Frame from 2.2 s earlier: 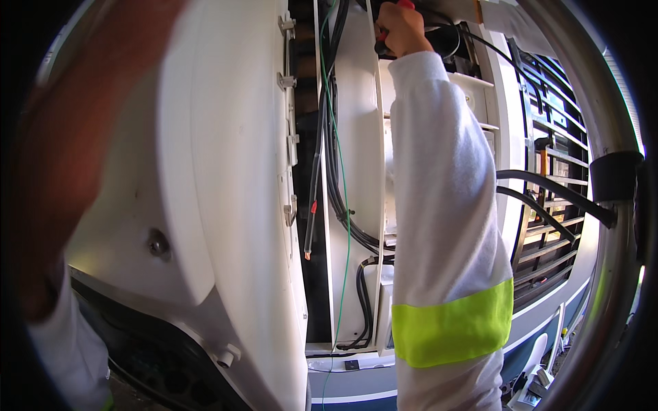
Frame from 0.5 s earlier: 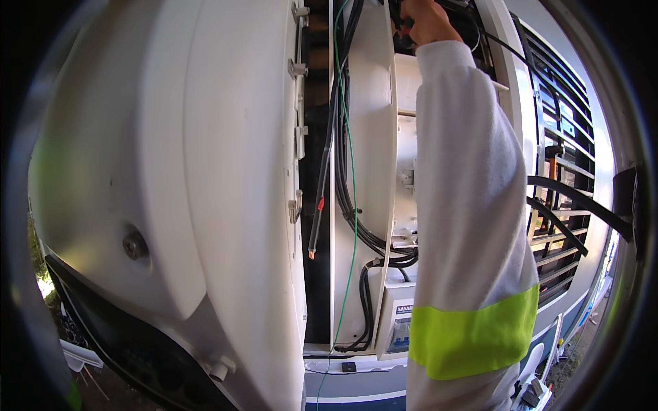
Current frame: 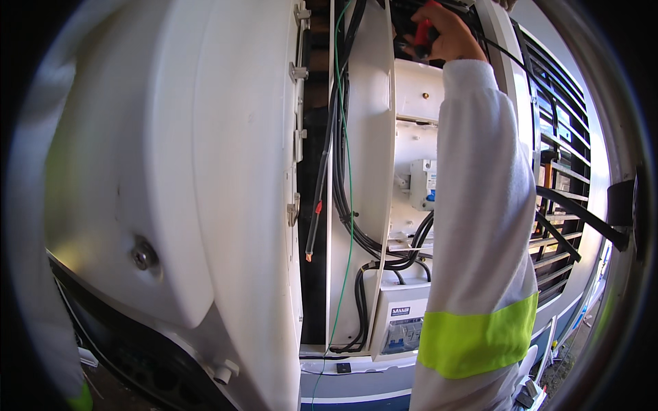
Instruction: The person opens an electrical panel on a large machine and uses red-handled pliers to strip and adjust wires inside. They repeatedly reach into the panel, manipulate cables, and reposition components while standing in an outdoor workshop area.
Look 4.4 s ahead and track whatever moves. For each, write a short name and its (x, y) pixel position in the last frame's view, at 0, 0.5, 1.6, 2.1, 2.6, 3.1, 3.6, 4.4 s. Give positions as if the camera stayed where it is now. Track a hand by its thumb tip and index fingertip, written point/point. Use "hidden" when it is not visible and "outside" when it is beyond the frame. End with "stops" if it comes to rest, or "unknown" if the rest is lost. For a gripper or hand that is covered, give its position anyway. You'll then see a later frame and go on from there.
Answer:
red-handled pliers: (423, 27) (416, 26) (421, 258) outside outside outside hidden hidden
right hand: (422, 16)/(426, 24) (415, 15)/(415, 19) (397, 285)/(393, 267) outside outside outside unknown

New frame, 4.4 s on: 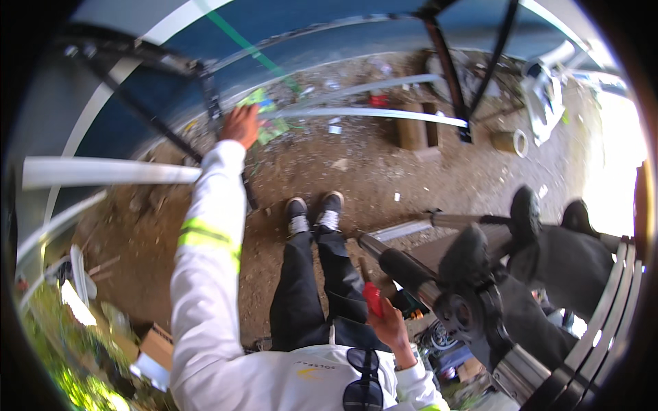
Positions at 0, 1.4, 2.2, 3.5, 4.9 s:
long grey metal strip: (360, 112) (352, 147) (423, 123) (336, 172) (354, 140)
left hand: (260, 119)/(256, 109) (297, 160)/(274, 156) (292, 172)/(274, 186) (293, 204)/(276, 208) (295, 179)/(282, 178)

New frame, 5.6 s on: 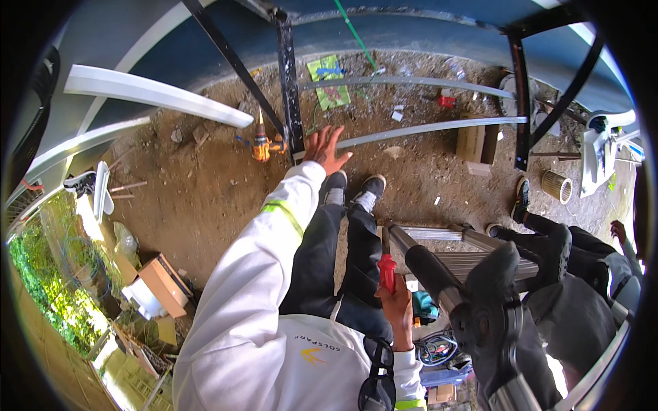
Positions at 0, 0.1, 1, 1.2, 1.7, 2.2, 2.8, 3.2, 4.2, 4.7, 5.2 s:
red-handled pliers: (387, 269) (388, 268) (531, 281) (531, 269) (610, 276) hidden hidden hidden hidden hidden hidden
right hand: (380, 288)/(386, 283) (379, 287)/(385, 280) (476, 313)/(490, 296) (481, 296)/(491, 284) (542, 328)/(606, 262) unknown

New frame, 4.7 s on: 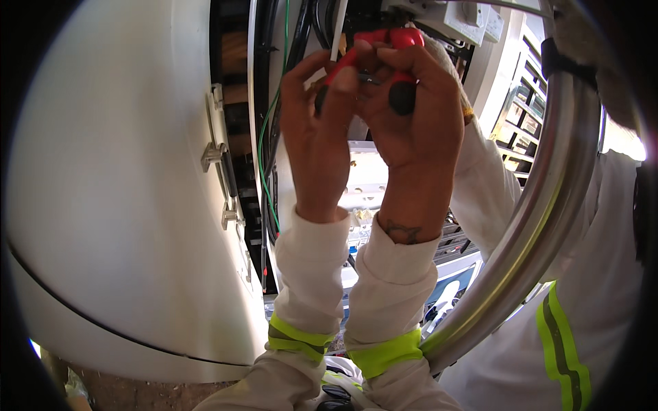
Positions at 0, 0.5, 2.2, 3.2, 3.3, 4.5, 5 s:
red-handled pliers: (378, 49) (365, 58) (404, 68) (401, 68) (401, 68) (397, 65) (396, 70)
left hand: (358, 84)/(320, 59) (401, 126)/(319, 67) (363, 14)/(386, 35) (424, 57)/(405, 63) (421, 57)/(406, 63) (417, 46)/(408, 59) (411, 46)/(398, 63)
right hand: (397, 43)/(374, 39) (389, 53)/(371, 46) (419, 98)/(410, 75) (410, 91)/(409, 84) (410, 90)/(409, 83) (411, 84)/(410, 81) (422, 95)/(390, 61)

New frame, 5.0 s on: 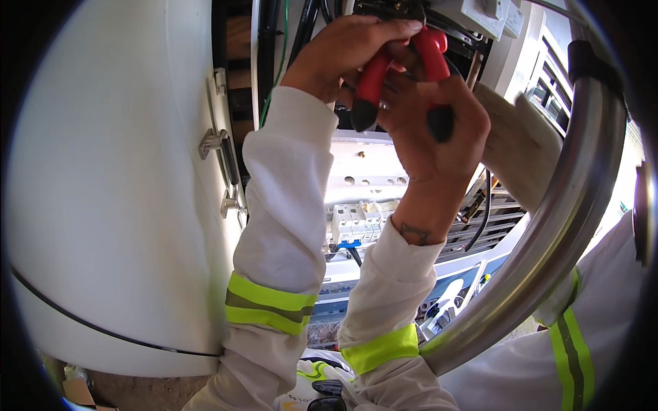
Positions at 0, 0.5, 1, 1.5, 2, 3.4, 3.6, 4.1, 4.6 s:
red-handled pliers: (403, 53) (413, 97) (438, 80) (431, 64) (428, 65) (404, 95) (410, 92) (436, 162) (501, 93)
thick black cable: (487, 190) (466, 106) hidden hidden hidden (458, 110) (461, 108) (449, 121) (451, 127)
left hand: (420, 30)/(407, 48) (413, 22)/(409, 33) (404, 9)/(414, 24) (402, 10)/(418, 30) (401, 16)/(416, 28) (406, 51)/(401, 74) (397, 49)/(398, 70) (425, 60)/(413, 55) (449, 109)/(425, 112)
right hand: (430, 80)/(396, 44) (411, 154)/(398, 105) (430, 116)/(416, 88) (422, 89)/(414, 97) (422, 89)/(414, 98) (385, 116)/(383, 104) (395, 118)/(393, 103) (413, 194)/(423, 170) (493, 132)/(490, 113)

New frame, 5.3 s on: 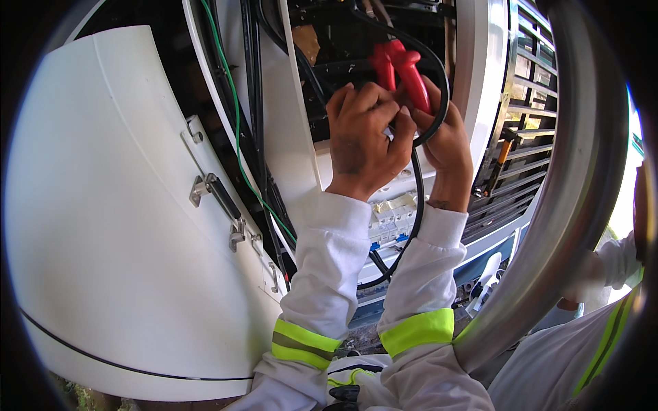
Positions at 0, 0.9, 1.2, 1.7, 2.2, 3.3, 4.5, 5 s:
red-handled pliers: (398, 70) (388, 69) (387, 68) (385, 66) (383, 64) (385, 65) (392, 57) (390, 60)
thick black cable: (430, 132) (425, 139) (420, 140) (412, 140) (412, 139) (411, 139) (429, 136) (426, 137)
left hand: (405, 114)/(398, 115) (403, 123)/(396, 123) (406, 119)/(395, 122) (360, 39)/(348, 36) (362, 22)/(372, 17) (355, 3)/(382, 7) (368, 11)/(378, 6) (363, 9)/(379, 5)
right hand: (400, 105)/(399, 85) (382, 107)/(385, 90) (381, 100)/(389, 69) (377, 101)/(378, 79) (370, 99)/(371, 75) (374, 94)/(371, 77) (388, 95)/(386, 70) (387, 94)/(382, 67)

